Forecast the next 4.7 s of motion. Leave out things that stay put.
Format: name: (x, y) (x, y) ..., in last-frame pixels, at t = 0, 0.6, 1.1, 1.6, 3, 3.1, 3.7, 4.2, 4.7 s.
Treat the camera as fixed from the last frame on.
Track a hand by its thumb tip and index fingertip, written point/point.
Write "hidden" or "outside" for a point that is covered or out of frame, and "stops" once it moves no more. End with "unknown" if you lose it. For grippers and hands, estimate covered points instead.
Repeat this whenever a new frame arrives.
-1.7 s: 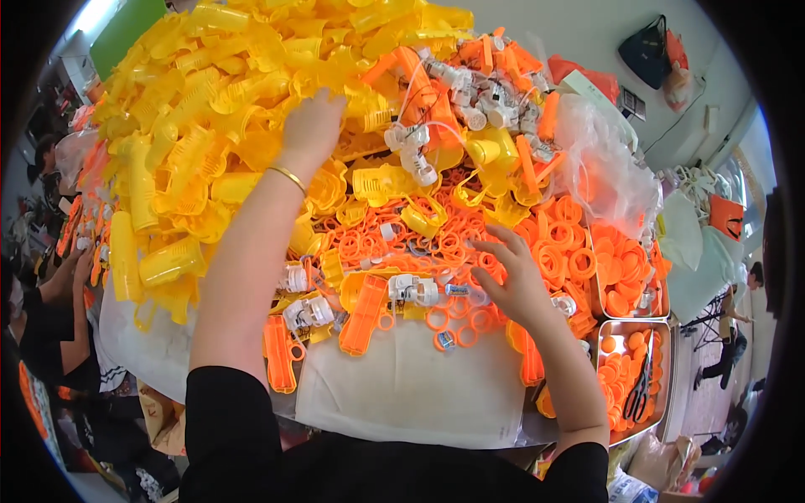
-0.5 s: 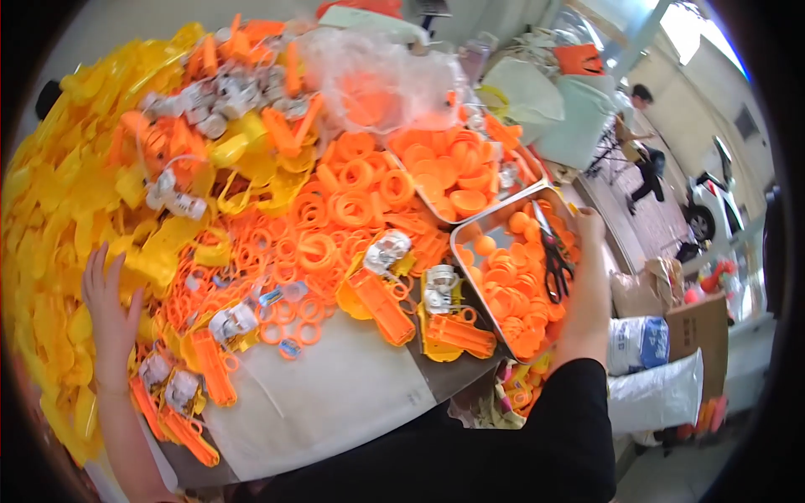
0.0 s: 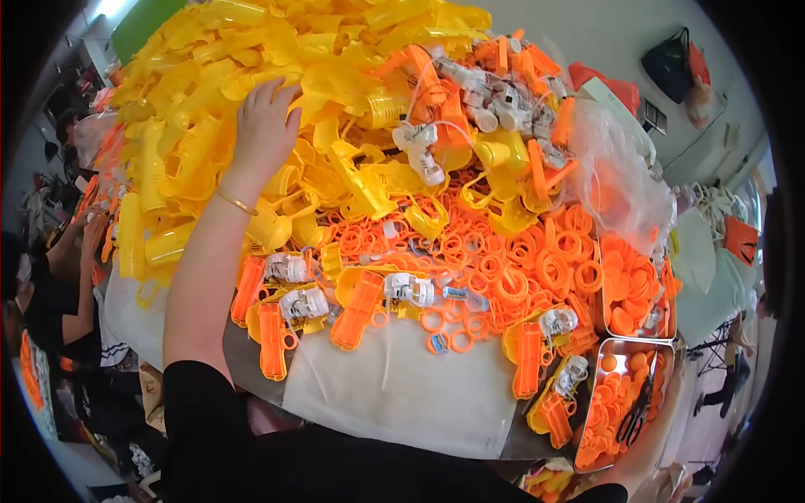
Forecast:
yellow toy gun shell half: (330, 83) (330, 83) (351, 84) (327, 121) (432, 407) (432, 407) (432, 407) (428, 424) (408, 395)
orange grip with wired white motor: (434, 94) (434, 94) (432, 81) (470, 106) (543, 216) (552, 250) (428, 418) (429, 436) (400, 411)
orange grip with wired white motor: hidden hidden hidden (395, 78) (425, 205) stops
left hand: (300, 113)/(297, 86) (337, 76)/(349, 54) (323, 101)/(324, 91) (293, 143)/(293, 134) (460, 284)/(462, 291) (461, 265)/(475, 282) (421, 369)/(418, 336) (412, 385)/(411, 354) (393, 334)/(396, 314)
right hand: (676, 348)/(683, 341) (440, 272)/(444, 260) (413, 130)/(445, 120) (473, 145)/(489, 112) (520, 209)/(503, 206) (523, 236)/(501, 229) (437, 399)/(440, 389) (449, 428)/(446, 419) (428, 375)/(434, 366)

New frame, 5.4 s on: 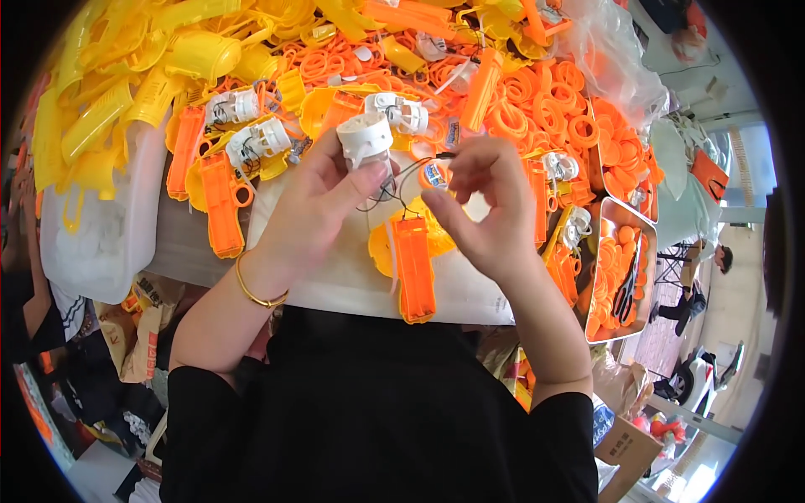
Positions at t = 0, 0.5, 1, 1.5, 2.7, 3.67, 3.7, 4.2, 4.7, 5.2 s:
yellow toy gun shell half: (409, 236) (409, 236) (409, 236) (409, 236) (409, 236) (409, 236) (409, 236) (409, 236) (442, 260) (438, 238)
orange grip with wired white motor: (411, 255) (415, 258) (414, 250) (411, 250) (416, 271) (420, 279) (418, 279) (419, 282) (404, 284) (403, 258)
left hand: (374, 164)/(384, 138) (351, 196)/(354, 126) (386, 161)/(367, 109) (433, 196)/(421, 147) (442, 222)/(439, 172) (452, 224)/(450, 176) (451, 224)/(448, 176) (450, 224)/(449, 174) (451, 250)/(464, 191) (419, 267)/(413, 206)
right hand: (408, 206)/(426, 163) (441, 193)/(422, 173) (400, 114)/(397, 101) (425, 225)/(432, 209) (438, 235)/(454, 240) (448, 240)/(463, 245) (449, 241)/(463, 245) (447, 245)/(452, 235) (459, 242)/(477, 193) (453, 253)/(424, 207)

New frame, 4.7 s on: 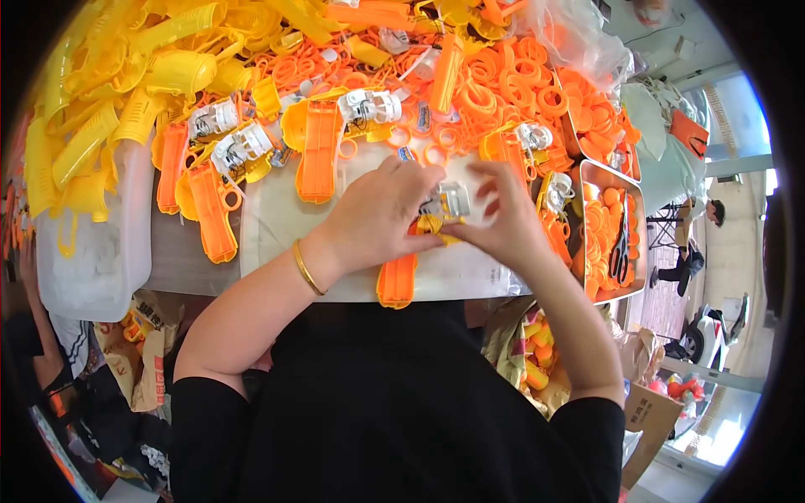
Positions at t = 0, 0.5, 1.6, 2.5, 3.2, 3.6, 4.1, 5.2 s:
yellow toy gun shell half: (428, 229) (418, 211) (428, 217) (423, 220) (428, 231) (404, 216) (411, 233) (393, 218)
orange grip with wired white motor: (398, 267) (392, 241) (390, 240) (377, 244) (418, 214) (437, 219) (359, 264) (359, 251)
left hand: (438, 227)/(442, 166) (410, 249)/(395, 188) (414, 240)/(404, 184) (413, 232)/(388, 187) (420, 238)/(413, 201) (421, 226)/(420, 212) (426, 222)/(428, 194) (407, 209)/(414, 176)
right hand: (446, 220)/(457, 171) (441, 231)/(407, 189) (459, 229)/(449, 188) (457, 202)/(441, 184) (442, 233)/(437, 205) (436, 239)/(432, 208) (419, 241)/(431, 208) (411, 244)/(394, 235)

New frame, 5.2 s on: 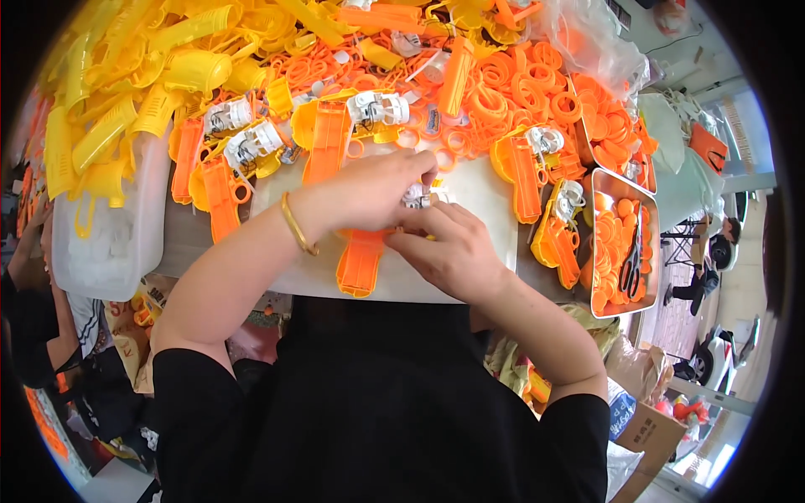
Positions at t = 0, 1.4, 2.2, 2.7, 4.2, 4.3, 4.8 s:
yellow toy gun shell half: (396, 220) (383, 201) (401, 212) (395, 205) (421, 187) (426, 184) (422, 192)
orange grip with wired white motor: (362, 251) (366, 223) (363, 251) (370, 246) (373, 216) (374, 214) (392, 210)
orange ring trigger: hidden hidden (464, 120) (392, 227) (405, 208) (407, 207) (410, 216)
left hand: (412, 212)/(420, 180) (333, 142)/(342, 107) (394, 207)/(406, 180) (385, 199)/(394, 171) (415, 187)/(429, 147) (416, 190)/(432, 148) (408, 231)/(412, 151)
right hand: (414, 246)/(397, 237) (478, 135)/(468, 123) (465, 131)/(465, 126) (397, 226)/(410, 222) (472, 147)/(485, 161) (469, 138)/(479, 143) (448, 201)/(453, 177)

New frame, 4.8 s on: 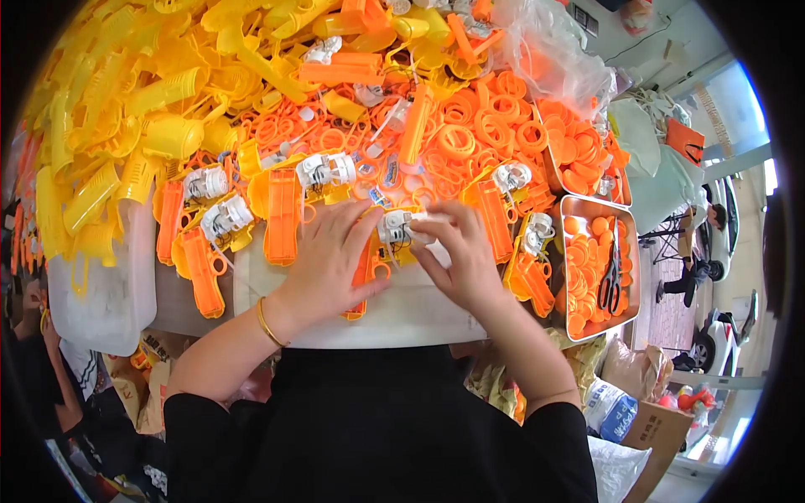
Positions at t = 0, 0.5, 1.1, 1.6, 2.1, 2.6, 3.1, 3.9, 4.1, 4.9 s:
yellow toy gun shell half: (390, 246) (382, 247) (405, 202) (389, 167) stops
orange grip with wired white motor: (365, 264) (358, 269) (385, 218) (383, 183) stops
orange grip with wired white motor: (416, 124) (416, 124) (426, 104) (495, 101) (498, 115) (478, 44) (489, 147) (527, 54) (519, 52) (487, 191)
orange grip with wired white motor: (341, 72) (341, 72) (341, 72) (378, 91) (411, 41) (368, 59) (371, 104) stops
orange ring trigger: (381, 269) (376, 273) (398, 222) (406, 197) stops
yellow toy gun shell half: hidden hidden hidden hidden hidden hidden hidden (153, 5) (267, 70) (425, 269)
left hand: (381, 281)/(378, 208) (380, 279)/(376, 216) (401, 231)/(399, 176) (404, 161)/(404, 120) (411, 59)/(396, 50) (357, 23)/(348, 19) (246, 31)/(247, 19) (128, 10)/outside (209, 80)/(218, 56) (394, 246)/(413, 204)
right hand: (417, 250)/(419, 228) (406, 235)/(411, 216) (411, 110)/(436, 79) (482, 70)/(484, 56) (490, 87)/(476, 67) (479, 31)/(469, 11) (486, 123)/(482, 112) (518, 37)/(487, 24) (514, 30)/(485, 23) (463, 169)/(452, 164)

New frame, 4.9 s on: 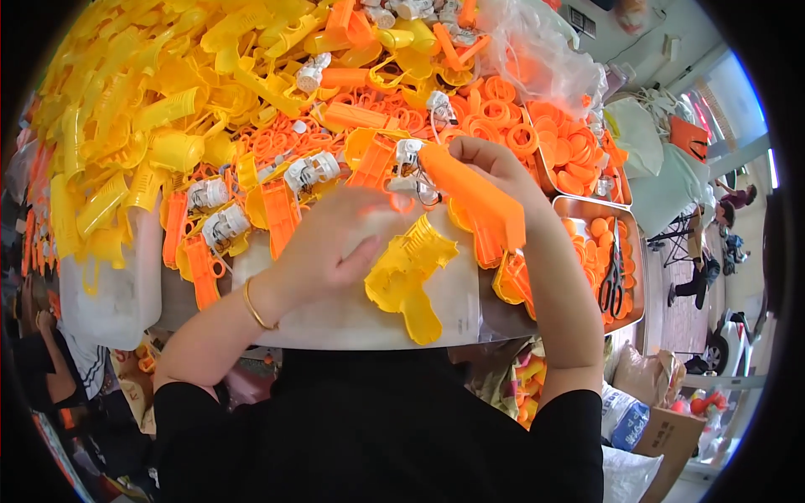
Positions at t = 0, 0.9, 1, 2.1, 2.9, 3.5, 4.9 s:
orange grip with wired white motor: (468, 191) (408, 290) (408, 290) (384, 311) (371, 313) (388, 324) (380, 320)
yellow toy gun shell half: (410, 270) (386, 281) (384, 278) (390, 293) stops
left hand: (380, 249)/(396, 207) (349, 244)/(354, 233) (349, 240)/(354, 228) (337, 281)/(335, 209) (301, 222)/(333, 227) (403, 284)/(390, 241) (402, 270)/(388, 229)
right hand: (443, 170)/(434, 167) (406, 261)/(409, 250) (406, 260)/(408, 249) (392, 242)/(397, 237) (363, 267)/(374, 241) (411, 300)/(420, 293) (418, 286)/(433, 279)

